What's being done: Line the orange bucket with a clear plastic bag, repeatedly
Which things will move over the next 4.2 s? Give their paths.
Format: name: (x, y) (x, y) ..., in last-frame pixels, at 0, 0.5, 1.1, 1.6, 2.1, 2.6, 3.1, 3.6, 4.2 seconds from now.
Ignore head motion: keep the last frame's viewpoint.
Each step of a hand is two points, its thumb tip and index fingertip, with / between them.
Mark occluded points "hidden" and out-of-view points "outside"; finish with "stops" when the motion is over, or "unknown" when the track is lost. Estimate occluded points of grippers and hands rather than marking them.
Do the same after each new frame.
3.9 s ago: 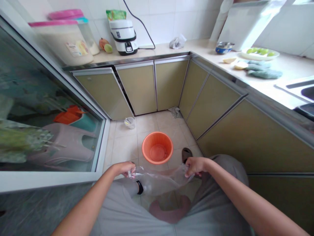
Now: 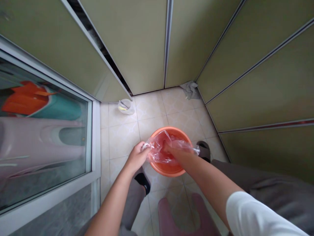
clear plastic bag: (166, 148) (168, 157) (169, 155) (164, 155) (168, 151) (168, 148) (169, 150) stops
left hand: (152, 146)/(150, 149) (152, 160)/(149, 158) (148, 162)/(142, 153) (152, 154)/(150, 148) (144, 142)/(145, 143) (148, 138)/(146, 141) (144, 142)/(144, 136) (148, 169)/(152, 170) (153, 175)/(155, 179)

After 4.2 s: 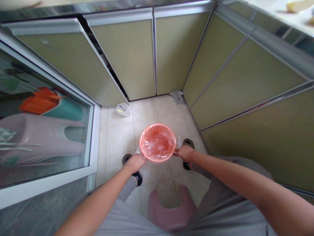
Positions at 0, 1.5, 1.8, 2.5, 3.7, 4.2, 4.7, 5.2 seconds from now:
left hand: (144, 162)/(145, 166) (143, 146)/(142, 150) (144, 147)/(142, 150) (140, 146)/(138, 146) (138, 136)/(134, 132) (143, 149)/(143, 150) (139, 143)/(139, 147) (139, 129)/(138, 131)

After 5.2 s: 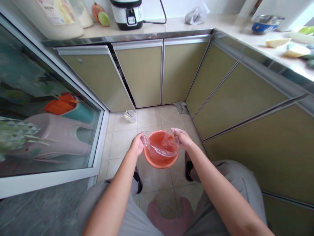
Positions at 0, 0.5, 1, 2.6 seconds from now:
clear plastic bag: (161, 145) (169, 152) outside (162, 176)
left hand: (144, 132)/(144, 134) (125, 143)/(129, 134) outside/(121, 234) (143, 153)/(141, 151)
right hand: (171, 130)/(171, 130) (212, 150)/(199, 136) outside/(231, 218) (184, 162)/(186, 161)

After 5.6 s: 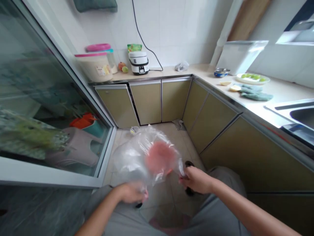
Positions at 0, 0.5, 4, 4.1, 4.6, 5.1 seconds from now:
clear plastic bag: (147, 159) (165, 161) (161, 160) stops
right hand: (179, 176)/(184, 179) (183, 133)/(187, 137) (181, 154)/(182, 149) (181, 154)/(182, 149) (176, 160)/(175, 159) (177, 147)/(175, 147)

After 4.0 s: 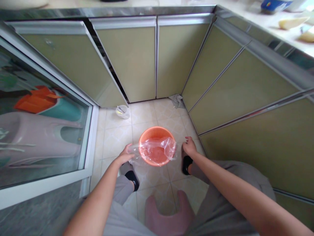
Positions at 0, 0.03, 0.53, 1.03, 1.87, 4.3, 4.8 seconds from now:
left hand: (135, 154)/(132, 145) (136, 155)/(133, 143) (138, 146)/(140, 144) (140, 135)/(141, 136) (141, 137)/(141, 139) (141, 150)/(140, 150) (141, 150)/(139, 149)
right hand: (182, 143)/(182, 136) (182, 143)/(182, 136) (175, 150)/(174, 148) (175, 132)/(173, 132) (166, 131)/(166, 136) unknown

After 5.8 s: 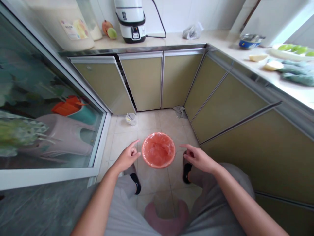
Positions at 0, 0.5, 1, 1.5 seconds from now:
left hand: (141, 152)/(139, 142) (146, 122)/(133, 107) unknown
right hand: (185, 155)/(180, 146) (170, 122)/(179, 104) (179, 137)/(182, 133) (174, 149)/(172, 153)

